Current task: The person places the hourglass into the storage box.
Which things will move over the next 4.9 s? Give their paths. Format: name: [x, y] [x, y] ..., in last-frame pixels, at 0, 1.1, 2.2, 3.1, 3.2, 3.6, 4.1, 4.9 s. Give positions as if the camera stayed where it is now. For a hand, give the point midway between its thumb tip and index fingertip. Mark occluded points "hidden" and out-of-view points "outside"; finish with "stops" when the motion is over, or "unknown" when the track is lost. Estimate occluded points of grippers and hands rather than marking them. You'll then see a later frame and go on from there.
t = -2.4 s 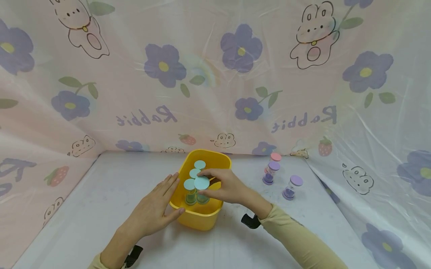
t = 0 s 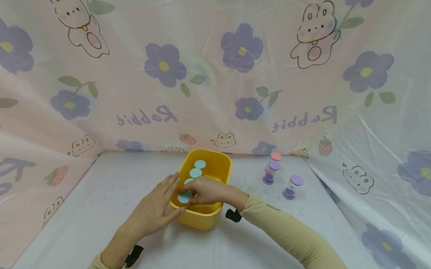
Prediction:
right hand: [183, 202] [199, 187] [254, 176] [293, 171] [294, 172] [297, 177] [298, 180] [297, 181]

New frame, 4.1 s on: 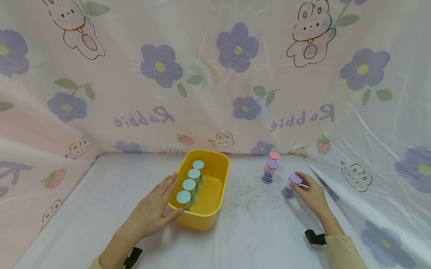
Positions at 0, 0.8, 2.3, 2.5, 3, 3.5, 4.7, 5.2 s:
purple hourglass: [291, 186] [290, 188] [264, 170] [260, 167] [244, 162] [227, 162] [213, 170] [212, 175]
right hand: [297, 179] [295, 180] [269, 164] [264, 161] [247, 155] [228, 156] [212, 166] [212, 171]

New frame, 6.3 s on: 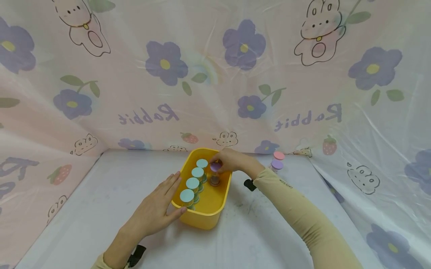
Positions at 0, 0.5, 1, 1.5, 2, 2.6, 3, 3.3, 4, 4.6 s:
purple hourglass: [275, 167] [275, 167] [275, 167] [275, 167] [275, 167] [275, 167] [271, 172] [270, 171] [270, 172] [264, 171]
right hand: [213, 170] [215, 168] [222, 164] [246, 157] [274, 159] [282, 164] [280, 165] [279, 165] [278, 166] [274, 163]

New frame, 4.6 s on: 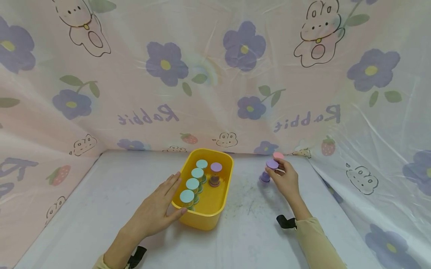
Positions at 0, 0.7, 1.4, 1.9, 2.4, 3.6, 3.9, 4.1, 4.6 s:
purple hourglass: [269, 171] [259, 163] [242, 158] [228, 159] [214, 167] [210, 182] stops
right hand: [274, 164] [263, 156] [246, 150] [231, 151] [215, 160] [210, 179] stops

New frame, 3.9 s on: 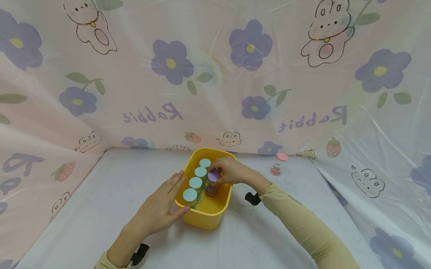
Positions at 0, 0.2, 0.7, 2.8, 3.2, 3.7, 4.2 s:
right hand: [213, 180] [213, 180] [213, 179] [266, 157] [281, 154] [284, 155] [285, 155]

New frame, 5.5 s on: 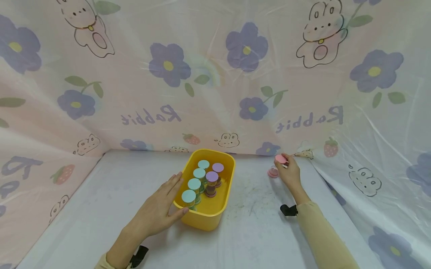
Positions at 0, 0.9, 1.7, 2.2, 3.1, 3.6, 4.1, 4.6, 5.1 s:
pink hourglass: [277, 166] [269, 165] [255, 162] [241, 166] [218, 178] [212, 183] [208, 190] [207, 192] hidden
right hand: [283, 158] [274, 156] [257, 153] [242, 157] [217, 171] [210, 180] [206, 186] [206, 189] unknown

